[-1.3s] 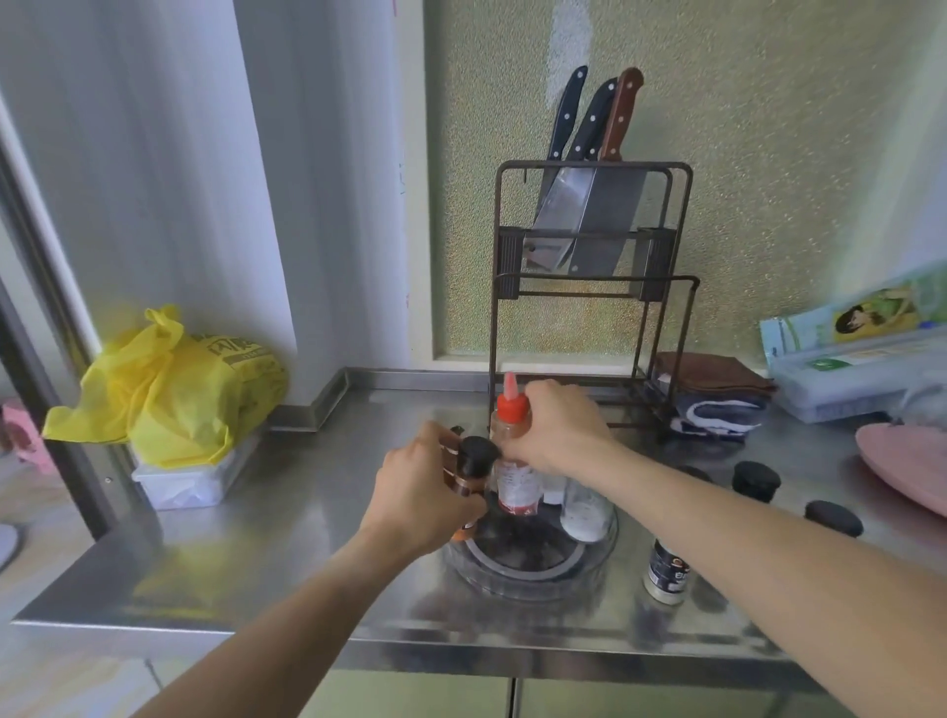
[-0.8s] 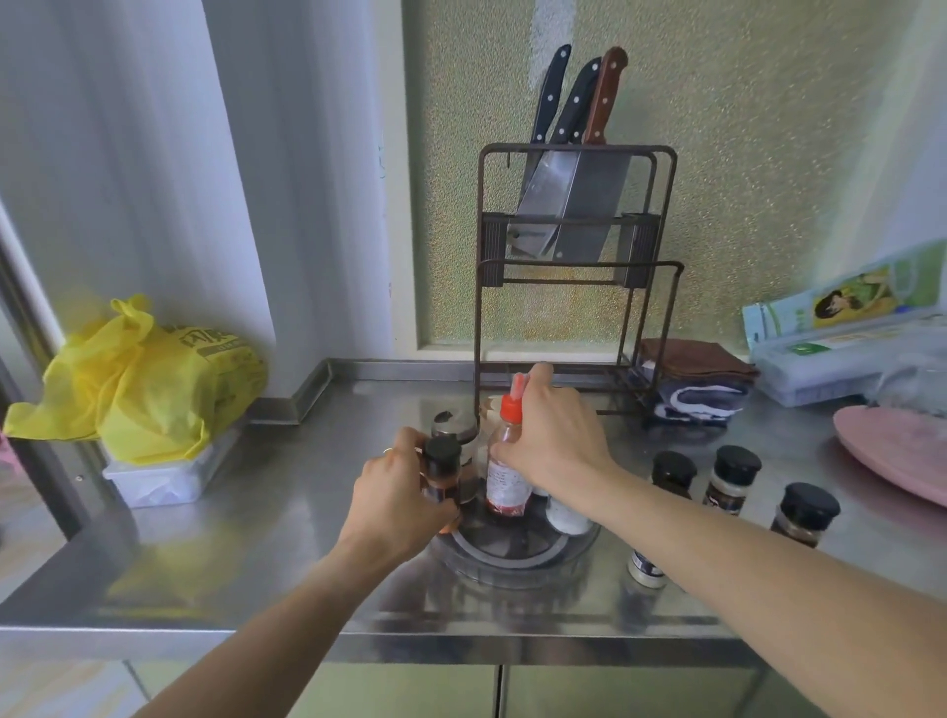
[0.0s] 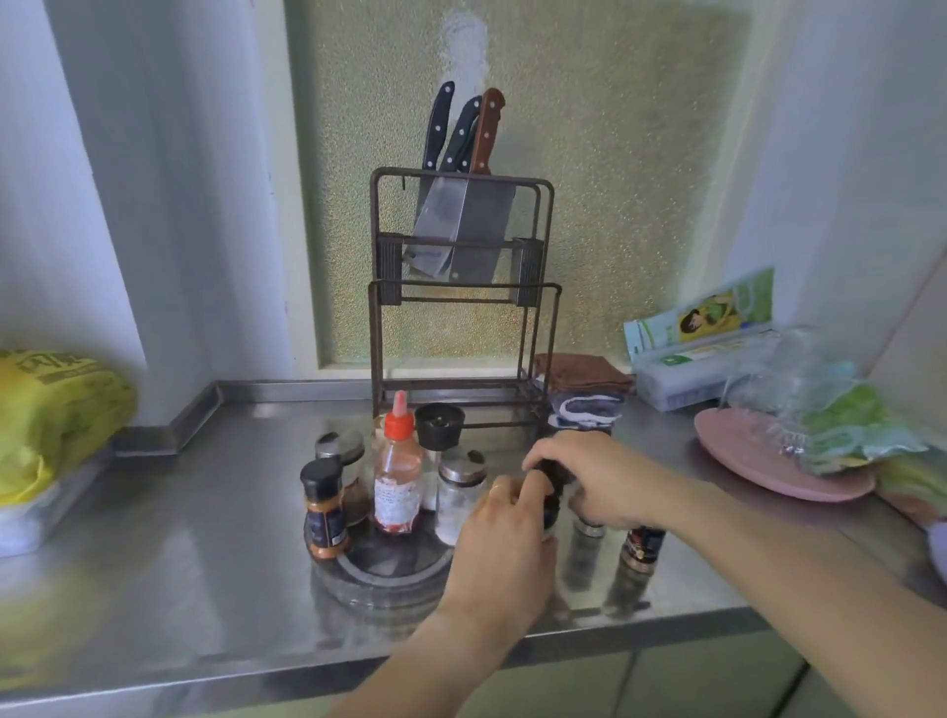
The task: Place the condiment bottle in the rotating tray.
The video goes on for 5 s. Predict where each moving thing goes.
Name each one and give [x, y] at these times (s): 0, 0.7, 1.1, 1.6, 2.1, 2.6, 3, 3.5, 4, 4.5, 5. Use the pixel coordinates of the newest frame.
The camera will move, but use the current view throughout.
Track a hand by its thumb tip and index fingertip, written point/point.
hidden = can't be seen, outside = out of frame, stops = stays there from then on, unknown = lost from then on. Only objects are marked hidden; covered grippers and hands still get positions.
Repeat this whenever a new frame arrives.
black-capped pale spice bottle: [546, 518] [380, 483] [347, 525] [343, 534] stops
black-capped pale spice bottle: [552, 480] [446, 515] [387, 538] stops
black-capped pale spice bottle: [589, 523] [589, 523] [589, 523] [589, 523] [589, 523] [601, 454] [560, 454] [421, 460] [413, 493] [409, 486] [409, 486]
black-capped dark-label spice bottle: [642, 546] [642, 546] [642, 546] [642, 546] [642, 546] [660, 528] [648, 524] [485, 521] [437, 532] [426, 535] [440, 523]
left hand: [547, 531]/[547, 472] [398, 479]/[411, 435] [355, 501]/[376, 475] [352, 523]/[382, 479] [570, 481]/[580, 428] [597, 495]/[613, 462] [561, 441]/[582, 408] [435, 453]/[451, 416] [415, 493]/[416, 453] [361, 436]/[366, 429] [288, 531]/[316, 538]
right hand: [585, 496]/[526, 472] [441, 504]/[440, 454] [380, 524]/[379, 471] [370, 532]/[377, 475] [642, 493]/[655, 457] [644, 535]/[659, 494] [637, 528]/[649, 488] [480, 518]/[497, 473] [429, 531]/[440, 489] [429, 539]/[430, 484] [481, 539]/[477, 531]

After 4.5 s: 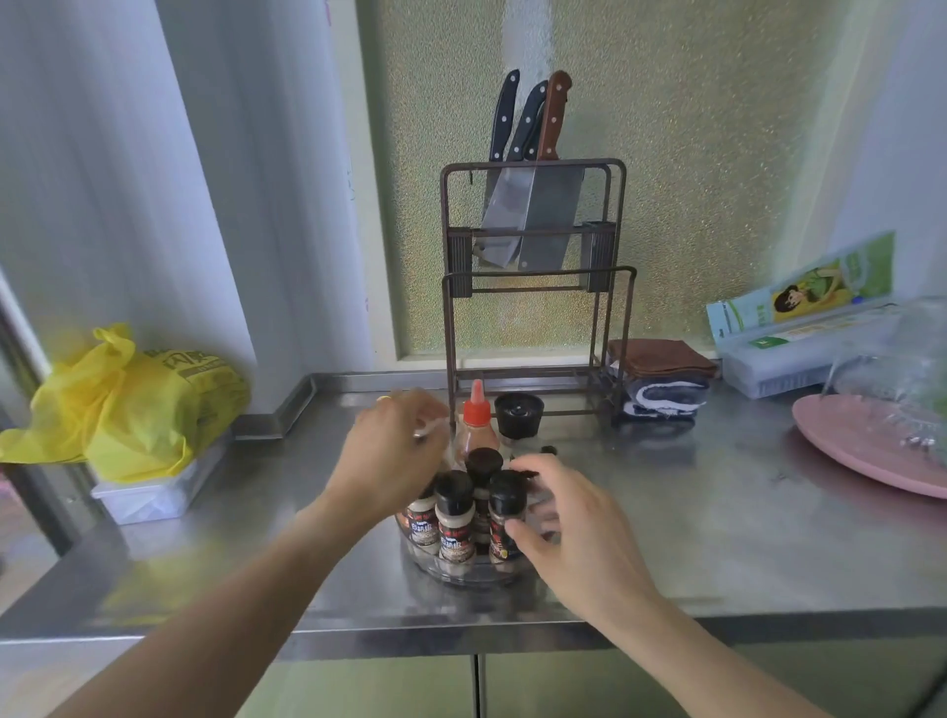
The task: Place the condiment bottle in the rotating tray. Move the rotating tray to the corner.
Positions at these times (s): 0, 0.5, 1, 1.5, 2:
clear round rotating tray: [473, 543] [477, 539] [479, 542] [454, 522] [365, 435]
left hand: [444, 421]/[447, 415] [380, 508]/[404, 515] [400, 529]/[429, 511] [373, 501]/[402, 494] [292, 422]/[320, 413]
right hand: [509, 520]/[509, 467] [559, 523]/[554, 516] [554, 510]/[548, 496] [522, 496]/[502, 485] [416, 407]/[404, 407]

